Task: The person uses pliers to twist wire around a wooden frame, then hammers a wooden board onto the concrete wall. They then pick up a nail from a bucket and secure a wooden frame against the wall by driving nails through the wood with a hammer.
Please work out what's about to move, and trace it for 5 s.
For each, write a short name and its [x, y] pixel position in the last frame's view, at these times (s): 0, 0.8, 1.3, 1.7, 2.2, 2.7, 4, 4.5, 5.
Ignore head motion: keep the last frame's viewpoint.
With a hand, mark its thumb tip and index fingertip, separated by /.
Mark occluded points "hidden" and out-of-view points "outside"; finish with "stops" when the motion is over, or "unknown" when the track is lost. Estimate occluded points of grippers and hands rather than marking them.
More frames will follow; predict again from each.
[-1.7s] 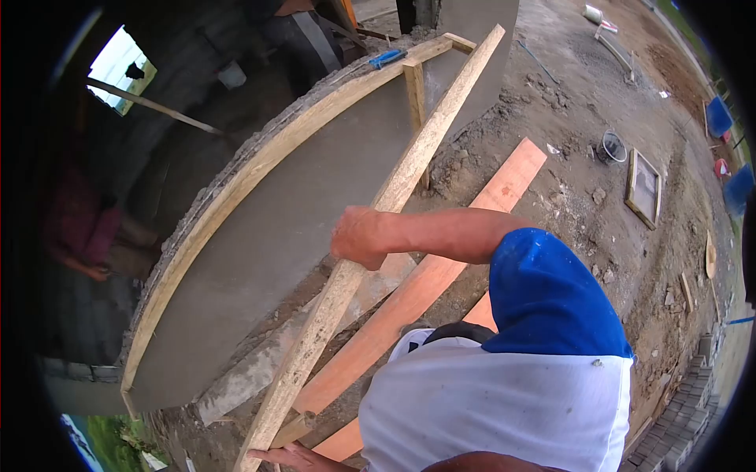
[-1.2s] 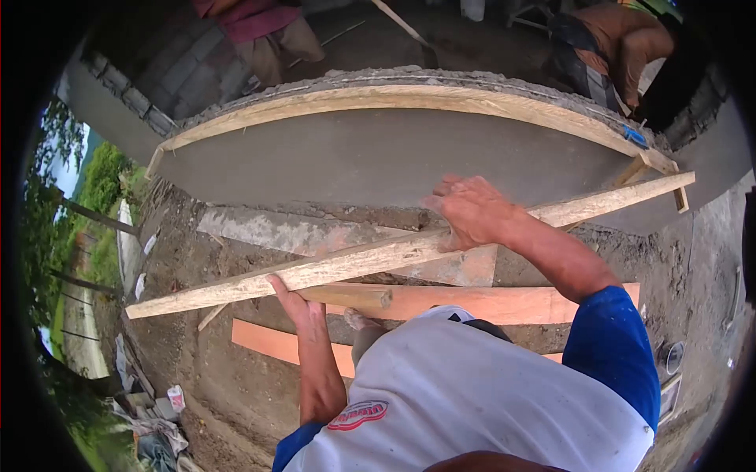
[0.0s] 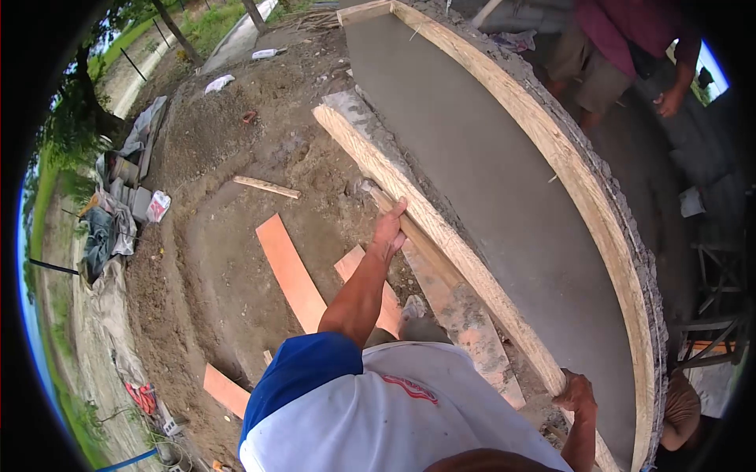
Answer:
long wooden beam: [472, 269] [460, 214] [372, 137] [390, 122] [367, 76] [383, 53] [369, 36] stops
wooden-handled claw hammer: [413, 236] [393, 204] [289, 103] [311, 80] [320, 56] [334, 44] [332, 33] stops
left hand: [403, 200]/[404, 195] [392, 172]/[405, 178] [285, 76]/[296, 80] [314, 68]/[318, 70] [323, 51]/[326, 55] [342, 36]/[344, 39] [339, 23]/[343, 25] stops
right hand: [554, 401]/[559, 375] [500, 258]/[497, 248] [506, 257]/[507, 246] [519, 257]/[524, 240] [422, 111]/[441, 116] [431, 80]/[450, 82] [405, 52]/[426, 54] [410, 55]/[431, 59] [411, 56]/[432, 60]

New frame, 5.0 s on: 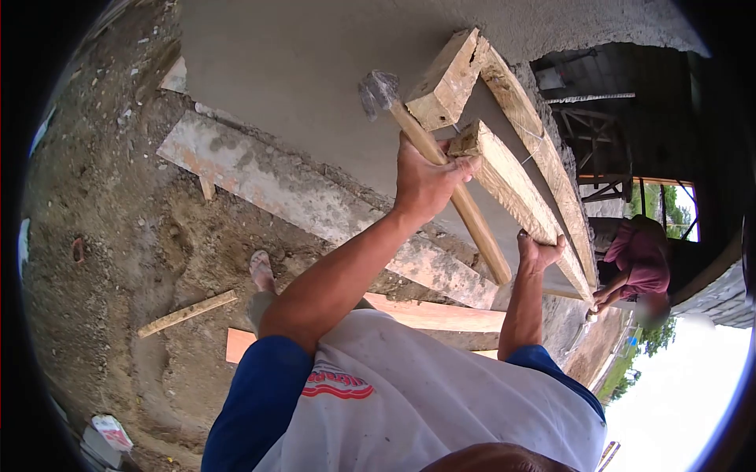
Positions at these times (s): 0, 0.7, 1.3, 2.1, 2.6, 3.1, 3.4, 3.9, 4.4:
long wooden beam: [532, 212] [529, 210] [530, 210] [528, 211] [527, 206] [532, 210] [529, 212] [535, 216] [542, 226]
wooden-handled claw hammer: [439, 169] [437, 167] [437, 162] [438, 168] [400, 185] [349, 202] [210, 142] [337, 196] [299, 217]
left hand: [478, 156]/[447, 133] [472, 150]/[444, 129] [471, 151]/[441, 127] [474, 155]/[445, 131] [428, 159]/[404, 138] [316, 92]/[316, 118] [179, 45]/[199, 45] [288, 85]/[295, 91] [324, 175]/[316, 167]

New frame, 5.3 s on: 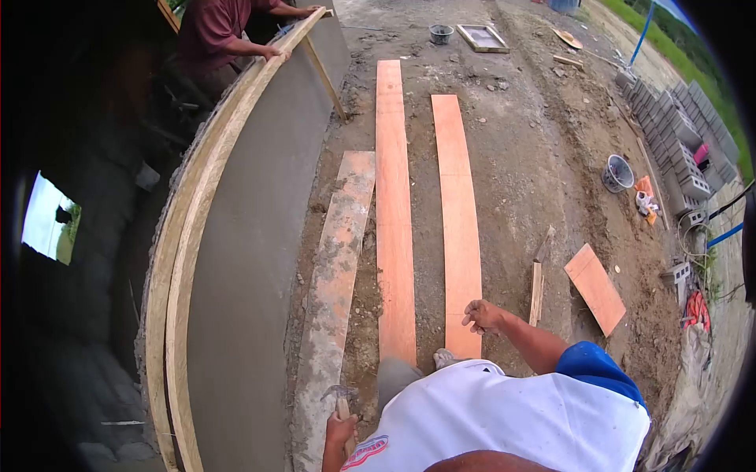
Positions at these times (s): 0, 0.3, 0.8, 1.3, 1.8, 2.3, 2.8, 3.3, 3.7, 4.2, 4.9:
long wooden beam: [203, 195] [203, 195] [203, 195] [203, 195] [316, 6] [316, 10] [317, 13] [318, 15] [317, 14] [312, 20] [320, 10]
wooden-handled claw hammer: [345, 422] [360, 328] [356, 97] [338, 23] [306, 15] [308, 13] [308, 15] [311, 22] [310, 17] [305, 17] [313, 13]
left hand: [356, 416]/[348, 415] [377, 322]/[369, 320] [370, 92]/[364, 97] [345, 22]/[341, 24] [311, 13]/[307, 16] [315, 10]/[310, 18] [313, 13]/[309, 19] [316, 19]/[309, 28] [314, 14]/[309, 21] [310, 15]/[307, 20] [318, 11]/[314, 16]
right hand: [472, 316]/[465, 314] [482, 242]/[481, 248] [510, 219]/[511, 218] [407, 49]/[411, 52] [325, 6]/[324, 13] [326, 7]/[326, 12] [326, 7]/[325, 12] [328, 7]/[329, 12] [327, 10]/[328, 14] [336, 9]/[334, 12] [327, 12]/[325, 15]

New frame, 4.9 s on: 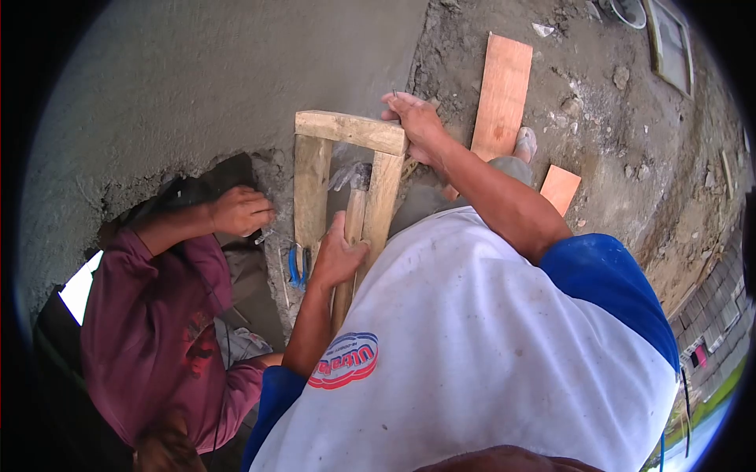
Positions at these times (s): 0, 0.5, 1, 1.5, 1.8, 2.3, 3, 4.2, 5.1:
long wooden beam: [373, 242] [371, 258] [391, 243] stops
wooden-handled claw hammer: [351, 242] [347, 248] [278, 192] [312, 26] outside outside [301, 52] [298, 58] outside
metal nail: [395, 97] [395, 113] [405, 84] [399, 99] [399, 101] [398, 100] [392, 107] [397, 105] [398, 109]
left hand: [367, 244]/[354, 219] [361, 247]/[347, 223] [308, 219]/[279, 198] [297, 44]/[303, 24] [305, 0]/outside outside [287, 52]/[317, 25] [294, 56]/[316, 42] outside
right hand: [390, 98]/[381, 100] [393, 92]/[380, 94] [398, 89]/[394, 101] [396, 95]/[395, 110] [397, 97]/[395, 108] [397, 99]/[393, 109] [403, 118]/[365, 130] [395, 92]/[385, 117] [403, 98]/[388, 112]

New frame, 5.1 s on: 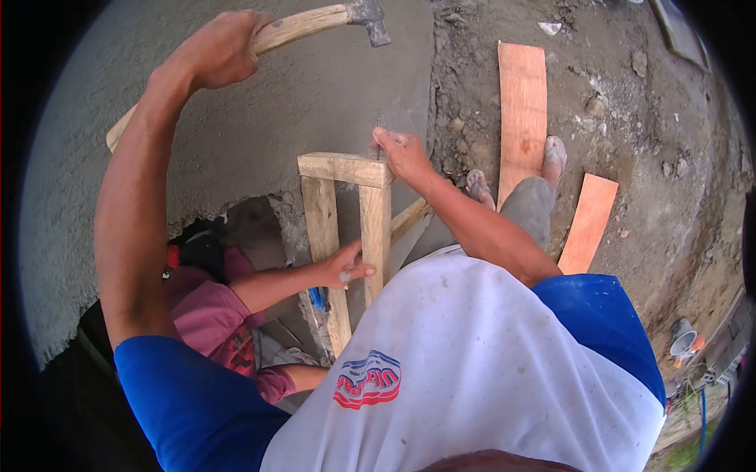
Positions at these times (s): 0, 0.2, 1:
wooden-handled claw hammer: [246, 50] [219, 14] [140, 51]
left hand: [244, 52]/[259, 32] [220, 31]/[233, 13] outside
right hand: [379, 134]/[373, 148] [383, 150]/[368, 162] [386, 152]/[372, 164]

